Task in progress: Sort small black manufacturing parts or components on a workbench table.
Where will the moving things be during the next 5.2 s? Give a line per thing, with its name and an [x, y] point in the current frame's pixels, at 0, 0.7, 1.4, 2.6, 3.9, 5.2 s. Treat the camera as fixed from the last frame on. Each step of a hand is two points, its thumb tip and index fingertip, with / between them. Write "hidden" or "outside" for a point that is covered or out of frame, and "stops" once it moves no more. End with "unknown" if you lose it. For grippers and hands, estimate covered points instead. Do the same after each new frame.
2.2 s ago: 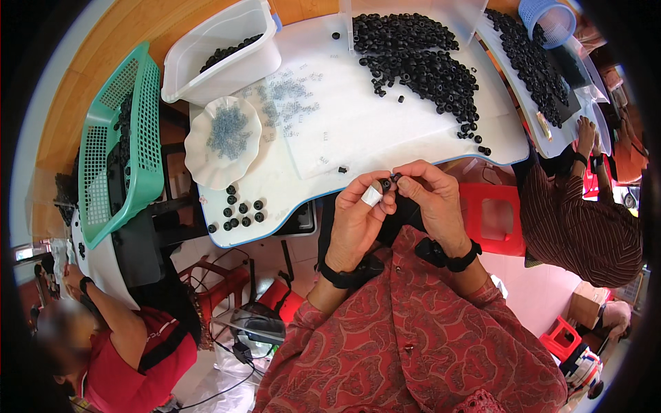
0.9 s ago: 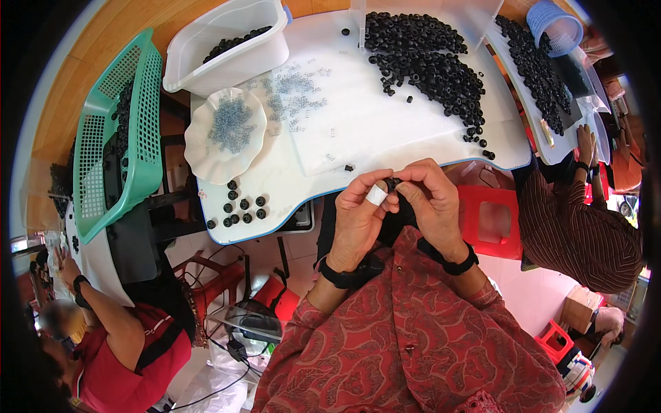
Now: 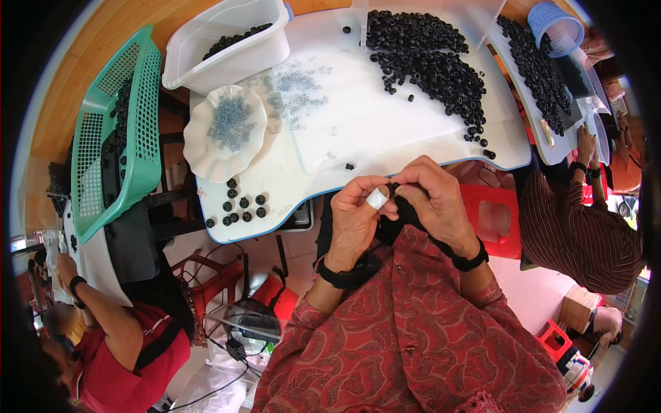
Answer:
left hand: [382, 190]/[385, 180] [379, 188]/[383, 181] [379, 187]/[384, 181] [393, 222]/[392, 174] [371, 186]/[373, 169] [334, 175]/[336, 165]
right hand: [404, 188]/[401, 179] [400, 195]/[396, 177] [393, 196]/[395, 174] [392, 204]/[392, 186] [389, 195]/[386, 172] unknown

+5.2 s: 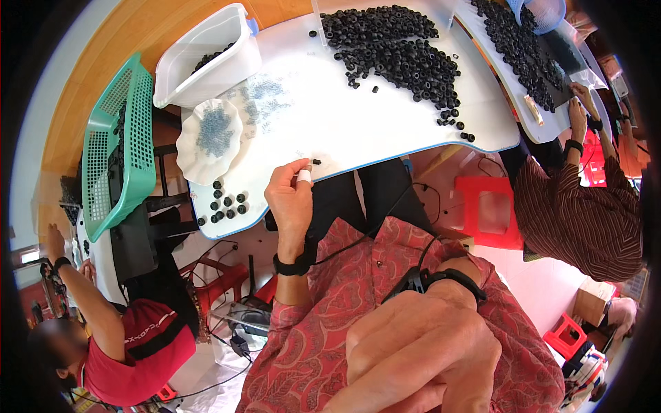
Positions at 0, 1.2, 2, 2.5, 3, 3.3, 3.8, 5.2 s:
left hand: [305, 171]/[307, 162] [310, 170]/[310, 157] [297, 161]/[296, 154] [301, 158]/[298, 155] [298, 157]/[297, 152] [298, 155]/[304, 153] [338, 160]/[349, 163] [349, 166]/[356, 161]

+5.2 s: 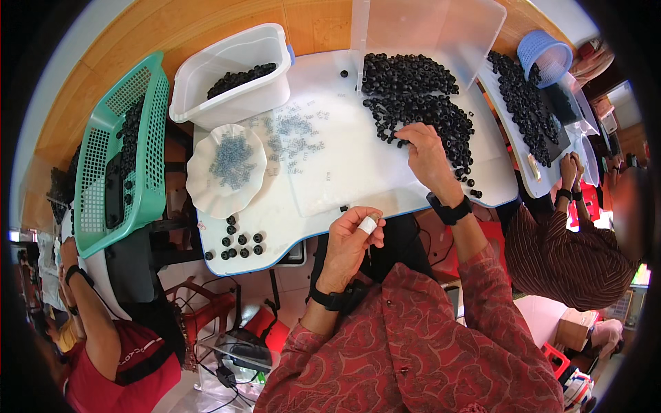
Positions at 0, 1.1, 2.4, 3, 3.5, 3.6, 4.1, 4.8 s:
round black plastic cap: hidden [426, 155] [376, 215] [374, 214] [381, 213] [381, 213] [384, 215] [379, 224]
right hand: [415, 145]/[400, 135] [427, 162]/[427, 153] [384, 217]/[382, 207] [380, 222]/[377, 206] [384, 221]/[383, 206] [385, 222]/[383, 208] [389, 221]/[384, 208] [382, 231]/[382, 219]

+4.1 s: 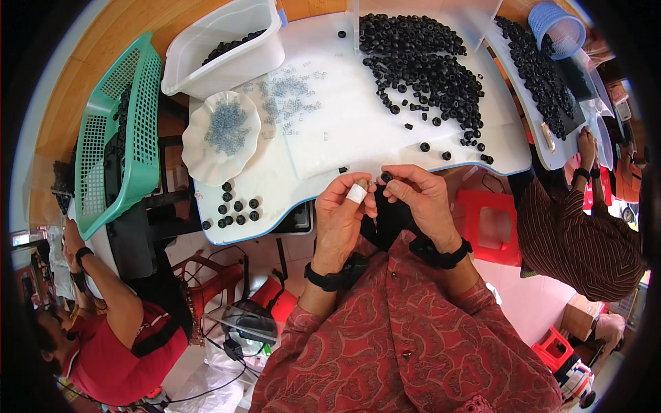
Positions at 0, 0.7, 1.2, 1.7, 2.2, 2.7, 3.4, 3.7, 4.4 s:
round black plastic cap: [386, 177] [381, 186] [386, 179] [383, 180] [379, 186] [380, 190] [377, 188] [377, 187] [385, 182]
left hand: [360, 183]/[368, 175] [366, 185]/[371, 177] [363, 184]/[369, 175] [368, 185]/[372, 177] [369, 189]/[370, 178] [368, 193]/[368, 184] [361, 187]/[365, 173] [367, 187]/[373, 179] [375, 190]/[378, 176]
right hand: [392, 183]/[386, 169] [384, 194]/[384, 180] [391, 184]/[384, 172] [390, 185]/[383, 173] [384, 193]/[380, 182] [383, 199]/[380, 186] [380, 197]/[378, 174] [384, 192]/[381, 178] [393, 187]/[388, 176]

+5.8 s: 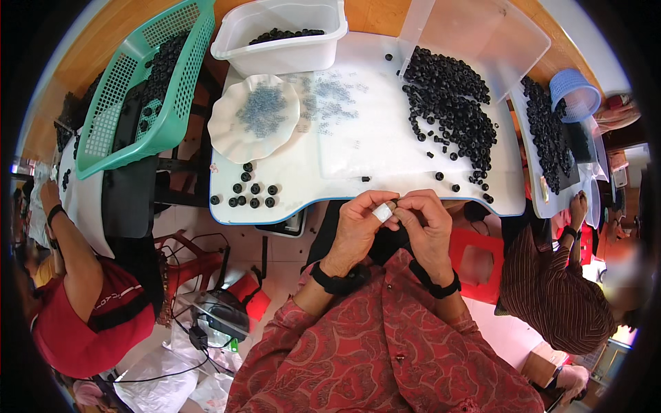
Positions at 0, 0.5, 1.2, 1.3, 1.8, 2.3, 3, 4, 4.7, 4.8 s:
round black plastic cap: [396, 202] [389, 204] [357, 201] [355, 200] [351, 199] [360, 204] [399, 212] [403, 212] [402, 207] [402, 206]
small black plastic insert: [366, 179] [366, 179] [366, 179] [366, 179] [363, 183] [381, 187] [413, 209] [412, 210] [409, 206] [409, 205]
left hand: [389, 204]/[395, 195] [384, 205]/[392, 193] [353, 202]/[359, 191] [349, 200]/[355, 190] [347, 201]/[352, 190] [353, 206]/[361, 193] [391, 214]/[400, 199] [395, 214]/[403, 198] stops
right hand: [400, 209]/[404, 203] [397, 212]/[401, 208] [378, 199]/[375, 193] [377, 190]/[374, 182] [369, 187]/[370, 182] [385, 190]/[382, 181] [420, 214]/[413, 203] [417, 213]/[413, 203] [413, 209]/[410, 200] [413, 209]/[411, 200]

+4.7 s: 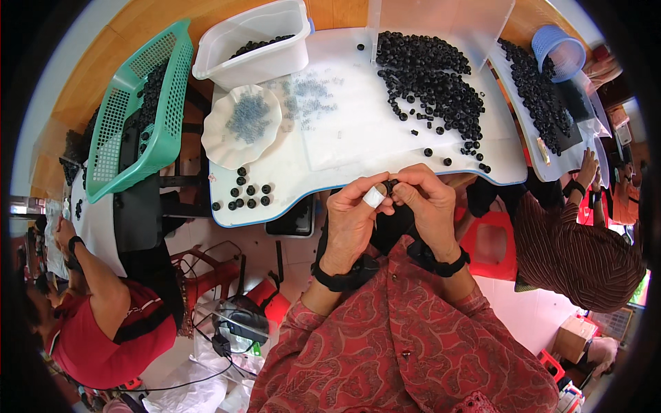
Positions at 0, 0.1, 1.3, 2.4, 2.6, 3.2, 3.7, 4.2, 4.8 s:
left hand: [380, 190]/[384, 174] [381, 190]/[385, 174] [394, 203]/[402, 185] [378, 193]/[383, 176] stops
right hand: [399, 187]/[395, 178] [399, 186]/[396, 177] [401, 196]/[403, 197] [392, 190]/[390, 174] [393, 190]/[390, 177] [395, 190]/[394, 179] stops

